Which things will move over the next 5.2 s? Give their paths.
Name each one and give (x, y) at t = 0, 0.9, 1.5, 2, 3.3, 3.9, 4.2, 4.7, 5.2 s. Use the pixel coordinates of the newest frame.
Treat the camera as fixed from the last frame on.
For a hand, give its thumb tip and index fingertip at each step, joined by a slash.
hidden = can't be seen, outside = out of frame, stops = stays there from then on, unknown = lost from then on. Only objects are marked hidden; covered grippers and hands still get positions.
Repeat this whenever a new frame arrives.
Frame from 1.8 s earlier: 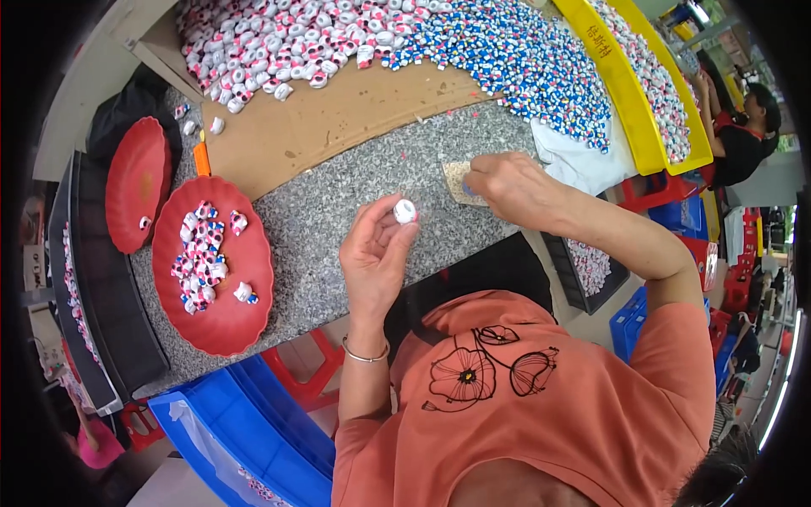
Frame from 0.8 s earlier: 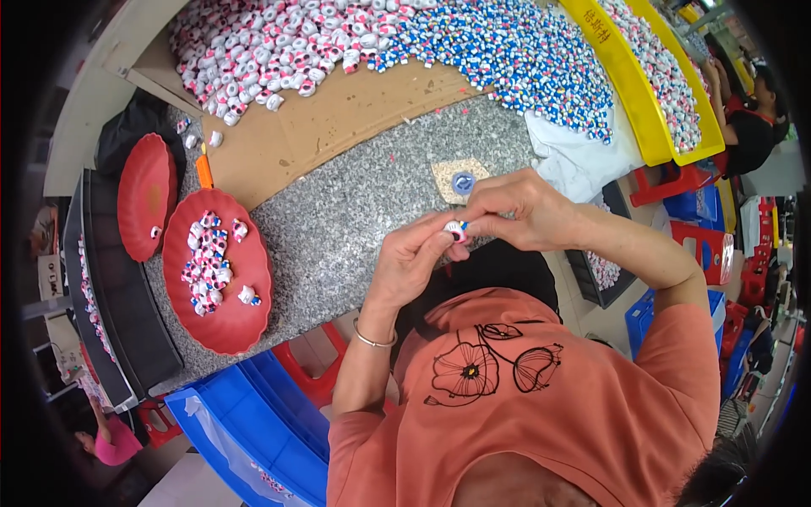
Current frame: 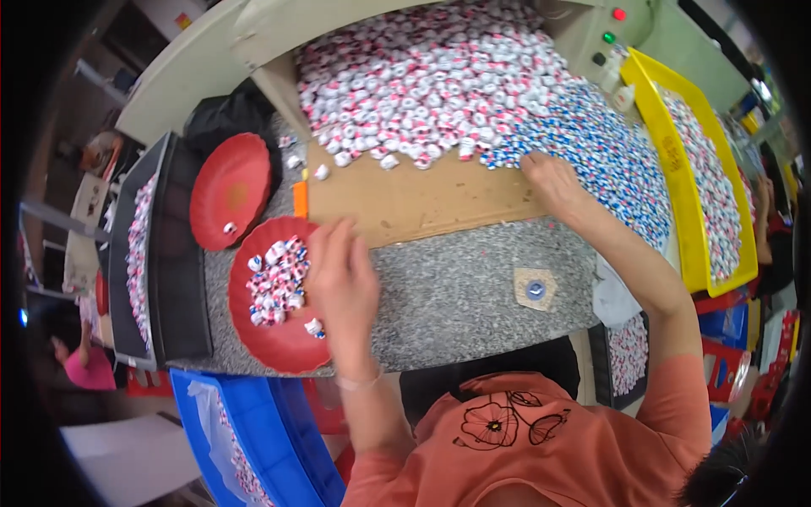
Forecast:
white and pink toy head: hidden (469, 295) (479, 319) (489, 322) (489, 315) hidden hidden hidden hidden
small blue toy body: hidden (578, 287) (555, 288) (533, 289) (502, 315) hidden hidden hidden hidden
small blue toy body: hidden hidden hidden hidden hidden (521, 178) (550, 205) (576, 274) (540, 284)
left hand: (354, 247)/(348, 227) (471, 298)/(473, 276) (480, 330)/(480, 302) (486, 330)/(489, 300) (489, 318)/(499, 307) (400, 187)/(393, 177) (417, 161)/(410, 155) (481, 313)/(481, 282) (484, 324)/(482, 298)
right hand: (533, 177)/(525, 169) (587, 297)/(579, 285) (546, 289)/(543, 284) (545, 292)/(541, 287) (509, 317)/(502, 306) (527, 186)/(520, 175) (556, 217)/(556, 205) (580, 280)/(577, 271) (551, 287)/(545, 281)

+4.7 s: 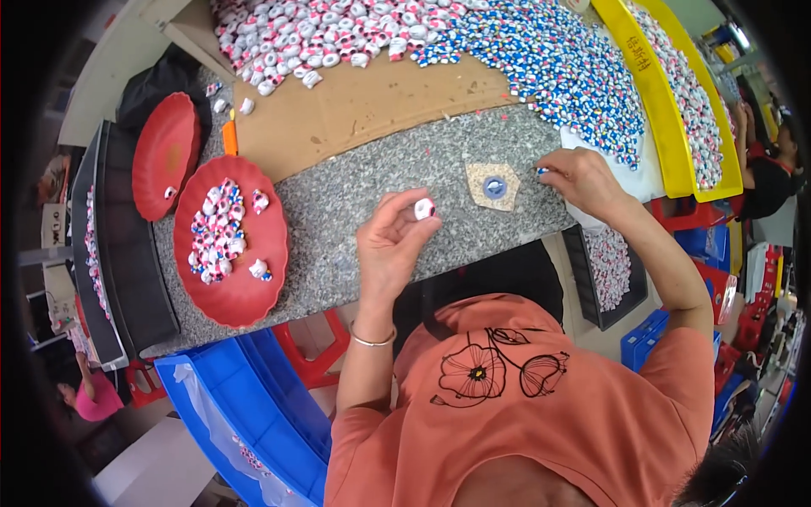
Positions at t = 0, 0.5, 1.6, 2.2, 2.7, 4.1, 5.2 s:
white and pink toy head: (424, 209) (429, 219) (485, 215) (455, 231) hidden hidden hidden
small blue toy body: (541, 171) (500, 182) (495, 204) (465, 234) hidden hidden hidden
white and pink toy head: hidden hidden hidden hidden hidden (427, 220) (488, 218)
small blue toy body: hidden hidden hidden hidden hidden (515, 186) (499, 208)
left hand: (433, 220)/(427, 183) (440, 233)/(432, 203) (484, 227)/(485, 199) (454, 232)/(470, 217) (293, 175)/(276, 148) (432, 228)/(424, 195) (488, 228)/(489, 200)
right hand: (547, 178)/(543, 168) (514, 185)/(505, 178) (502, 209)/(494, 209) (470, 233)/(466, 226) (446, 64)/(435, 59) (528, 189)/(525, 182) (507, 213)/(502, 209)

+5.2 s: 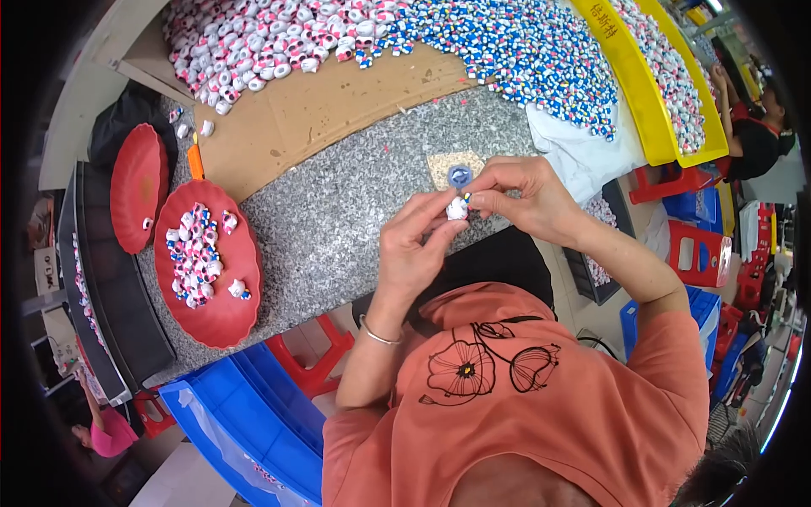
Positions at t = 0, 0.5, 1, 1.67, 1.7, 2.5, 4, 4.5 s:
white and pink toy head: (456, 209) (457, 214) (186, 289) hidden hidden hidden hidden hidden
small white glue bottle: outside outside outside (570, 30) (569, 43) (498, 164) outside outside
left hand: (458, 220)/(455, 190) (455, 215)/(466, 197) (191, 287)/(174, 275) (216, 294)/(202, 287) (224, 290)/(210, 282) (264, 277)/(258, 266) (253, 293)/(237, 279) (155, 255)/(143, 252)
right hand: (475, 202)/(469, 198) (468, 218)/(461, 209) outside (578, 14)/(552, 8) (580, 35)/(550, 29) (513, 178)/(499, 152) outside outside

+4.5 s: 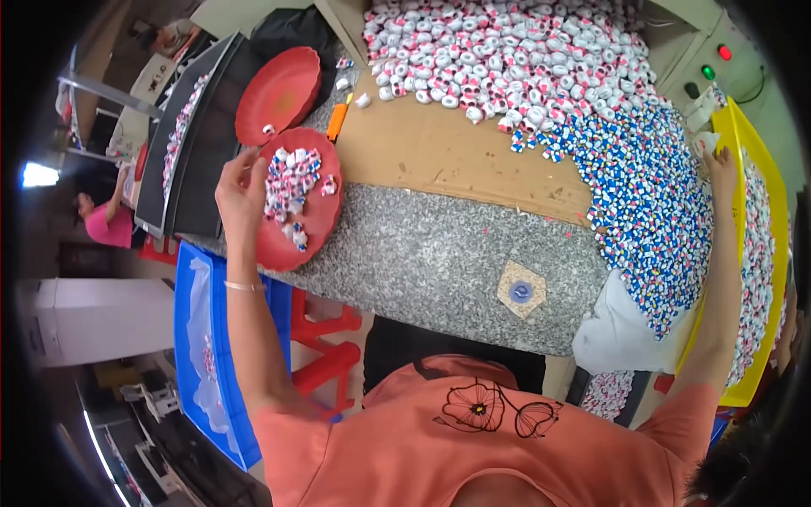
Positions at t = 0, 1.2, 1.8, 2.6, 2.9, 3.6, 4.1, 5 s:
red scalloped plate: (278, 96) (302, 85) (292, 117) (268, 149) (312, 172) (528, 146) (560, 53) (552, 39)
white and pink toy head: (269, 129) (287, 125) (303, 118) (378, 132) hidden hidden hidden hidden
left hand: (260, 165)/(252, 154) (258, 141)/(238, 116) (243, 157)/(239, 138) (211, 183)/(212, 157) (235, 180)/(250, 146) (440, 2)/(466, 19) outside/(481, 6) outside/(466, 7)
right hand: (710, 149)/(722, 145) (281, 126)/(263, 118) (285, 115)/(286, 103) (358, 130)/(369, 115) (423, 17)/(460, 8) (635, 123)/(620, 110) (625, 49)/(634, 52) (612, 41)/(612, 37)

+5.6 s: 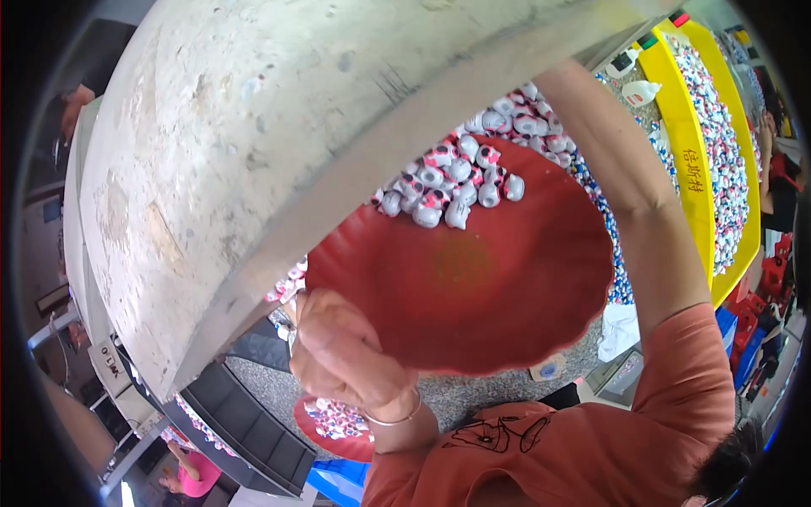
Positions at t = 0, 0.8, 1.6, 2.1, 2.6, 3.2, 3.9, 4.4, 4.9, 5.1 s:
red scalloped plate: (460, 259) (468, 259) (460, 262) (474, 294) (472, 284) (487, 262) (481, 294) (489, 261) (477, 266) (472, 282)
bunch of white and pink toy heads: (446, 181) (455, 201) (458, 212) (457, 215) (462, 224) (475, 200) (469, 232) (474, 211) (468, 271) (466, 276)
left hand: (299, 324)/(366, 348) (393, 331)/(397, 338) (402, 339)/(402, 344) (365, 333)/(401, 347) (394, 345)/(410, 343) (389, 285)/(384, 245) (383, 324)/(392, 282) (385, 296)/(384, 255) (378, 289)/(381, 247) (376, 298)/(375, 257)
right hand: (444, 29)/(441, 14) (436, 27)/(437, 14) (422, 35)/(423, 18) (405, 63)/(396, 41) (450, 64)/(433, 39) (448, 27)/(440, 9) (426, 44)/(421, 23) (417, 64)/(406, 47) (453, 274)/(427, 226) (531, 275)/(516, 226)

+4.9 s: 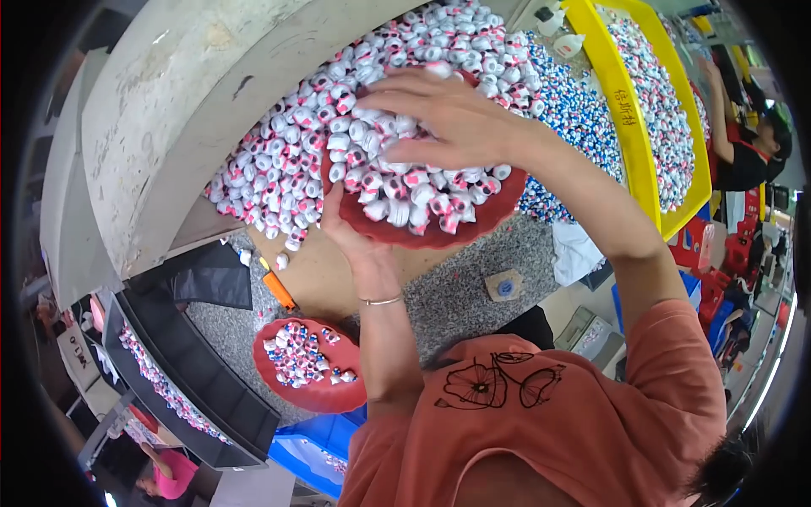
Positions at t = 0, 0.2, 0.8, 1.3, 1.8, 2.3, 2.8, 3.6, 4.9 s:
red scalloped plate: (424, 165) (418, 156) (427, 168) (588, 235) (690, 196) (718, 82) (692, 46) (642, 144) (201, 319)
bunch of white and pink toy heads: (416, 158) (413, 159) (487, 186) (612, 269) (711, 203) (713, 74) (668, 34) hidden hidden
left hand: (338, 183)/(341, 152) (335, 194)/(336, 165) (384, 217)/(392, 173) (491, 277)/(532, 243) (340, 269)/(404, 240) (330, 309)/(317, 267) (398, 331)/(375, 307) (552, 291)/(521, 239) (415, 370)/(426, 373)
right hand: (401, 147)/(381, 110) (465, 136)/(448, 98) (554, 241)/(548, 197) (627, 352)/(639, 319) (712, 274)/(711, 254) (724, 105)/(722, 102) (711, 47)/(715, 46) (703, 172)/(700, 139) (540, 297)/(540, 301)

